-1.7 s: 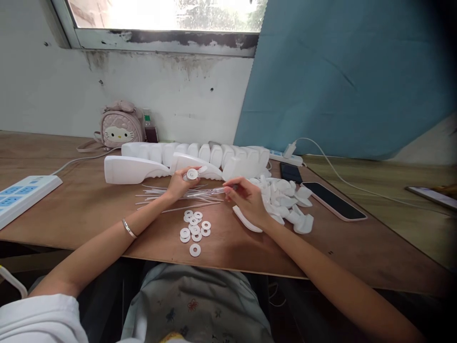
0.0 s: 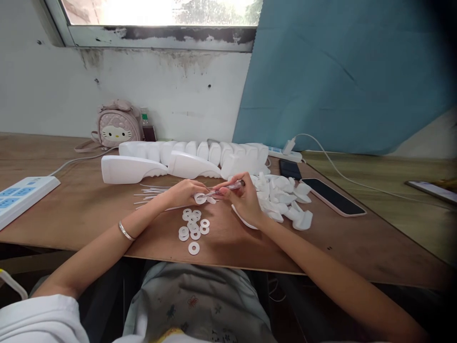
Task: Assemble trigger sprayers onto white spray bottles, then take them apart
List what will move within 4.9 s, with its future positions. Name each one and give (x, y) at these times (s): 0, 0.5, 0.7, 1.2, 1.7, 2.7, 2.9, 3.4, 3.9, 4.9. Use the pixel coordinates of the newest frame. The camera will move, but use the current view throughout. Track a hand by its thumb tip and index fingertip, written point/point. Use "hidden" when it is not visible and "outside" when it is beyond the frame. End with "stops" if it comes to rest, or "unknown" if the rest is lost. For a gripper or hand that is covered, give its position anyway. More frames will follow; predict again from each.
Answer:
white trigger sprayer head: (204, 198) (197, 180) (203, 185) (203, 184) (189, 170) (216, 186) (220, 192) (226, 200) (226, 204) (212, 210)
slim metal prying tool: (227, 189) (229, 216) (215, 231) (215, 231) (215, 231) (215, 230) (226, 230) (310, 210) (313, 210) (320, 210)
white ring washer: (200, 198) (196, 180) (201, 187) (207, 201) hidden hidden hidden hidden hidden hidden
left hand: (203, 200)/(212, 198) (200, 183)/(203, 179) (201, 188)/(207, 181) (206, 189)/(214, 185) (197, 167)/(196, 170) (216, 190)/(214, 185) (220, 198)/(213, 191) (225, 209)/(222, 195) (210, 203)/(214, 195) (215, 199)/(214, 199)
right hand: (222, 190)/(232, 185) (218, 196)/(220, 187) (216, 201)/(218, 199) (207, 198)/(211, 204) (204, 203)/(204, 207) (214, 226)/(211, 217) (229, 233)/(220, 226) (315, 222)/(309, 212) unknown

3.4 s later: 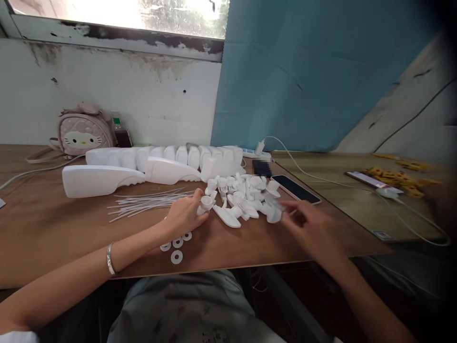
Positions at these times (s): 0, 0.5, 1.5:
white trigger sprayer head: (206, 203) (206, 208) (193, 214)
left hand: (206, 212)/(202, 199) (190, 208)/(194, 199) (195, 204)/(195, 203)

